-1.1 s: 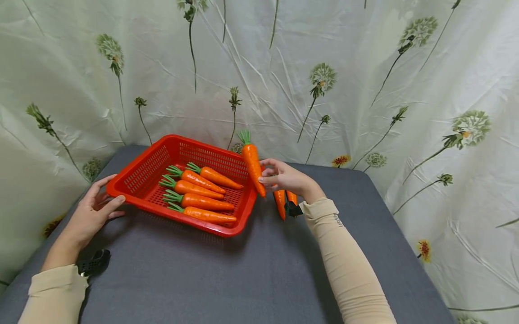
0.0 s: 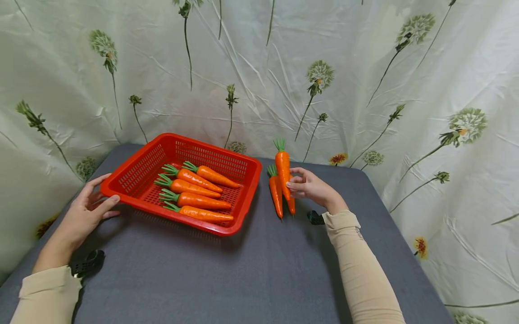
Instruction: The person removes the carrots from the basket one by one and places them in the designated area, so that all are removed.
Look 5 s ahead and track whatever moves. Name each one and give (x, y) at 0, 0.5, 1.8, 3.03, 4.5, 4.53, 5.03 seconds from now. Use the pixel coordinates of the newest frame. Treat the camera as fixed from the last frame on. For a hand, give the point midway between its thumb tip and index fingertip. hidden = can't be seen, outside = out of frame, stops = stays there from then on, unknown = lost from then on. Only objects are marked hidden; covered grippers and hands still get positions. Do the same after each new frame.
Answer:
orange toy carrot with green top: (284, 173) (296, 179) (306, 191) (303, 197) (302, 197) (301, 197) (295, 202)
right hand: (285, 178) (296, 183) (306, 196) (301, 199) (302, 195) (302, 195) (291, 176)

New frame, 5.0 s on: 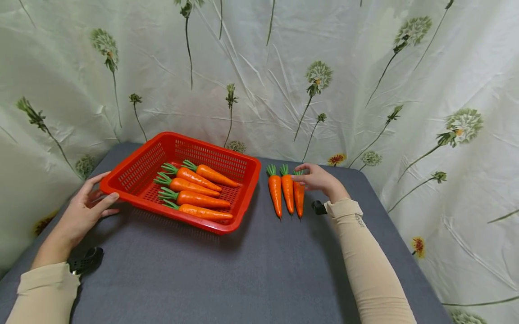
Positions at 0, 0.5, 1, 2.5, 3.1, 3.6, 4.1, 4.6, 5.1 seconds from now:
orange toy carrot with green top: (203, 212) (203, 212) (203, 212) (203, 212) (201, 213) (199, 204) (204, 191) (213, 182) (221, 171)
right hand: (290, 175) (247, 172) (213, 181) (194, 213) (196, 212) (197, 203) (202, 191) (211, 182) (220, 170)

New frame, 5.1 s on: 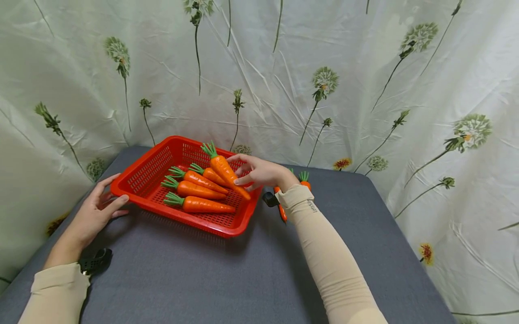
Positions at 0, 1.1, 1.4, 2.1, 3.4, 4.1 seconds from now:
orange toy carrot with green top: (227, 175) (249, 168) (253, 169) (265, 173) (299, 185) (313, 194)
right hand: (227, 173) (250, 165) (254, 167) (267, 171) (301, 183) (315, 192)

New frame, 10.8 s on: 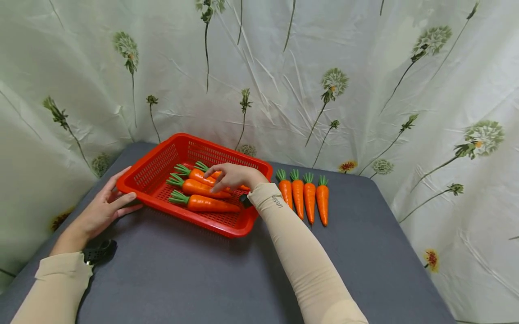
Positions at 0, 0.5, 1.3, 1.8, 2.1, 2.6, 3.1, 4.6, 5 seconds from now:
orange toy carrot with green top: (210, 204) (210, 204) (210, 205) (210, 205) (210, 204) (207, 196) (211, 187) (250, 187) (259, 196)
right hand: (204, 185) (202, 197) (203, 203) (203, 202) (204, 201) (203, 194) (208, 184) (251, 181) (261, 190)

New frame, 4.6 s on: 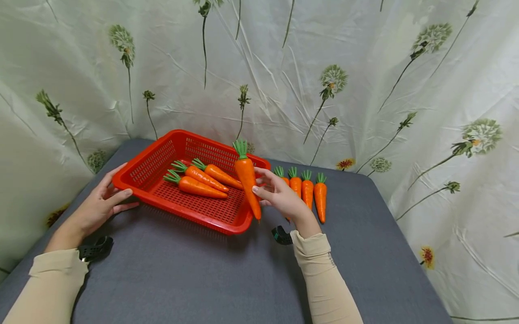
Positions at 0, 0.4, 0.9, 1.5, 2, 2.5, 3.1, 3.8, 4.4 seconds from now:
orange toy carrot with green top: (248, 184) (257, 193) (276, 206) (284, 226) (289, 243) (290, 250) (290, 255) stops
right hand: (249, 179) (259, 188) (278, 200) (285, 221) (290, 235) (291, 241) (290, 245) (288, 249) (287, 249)

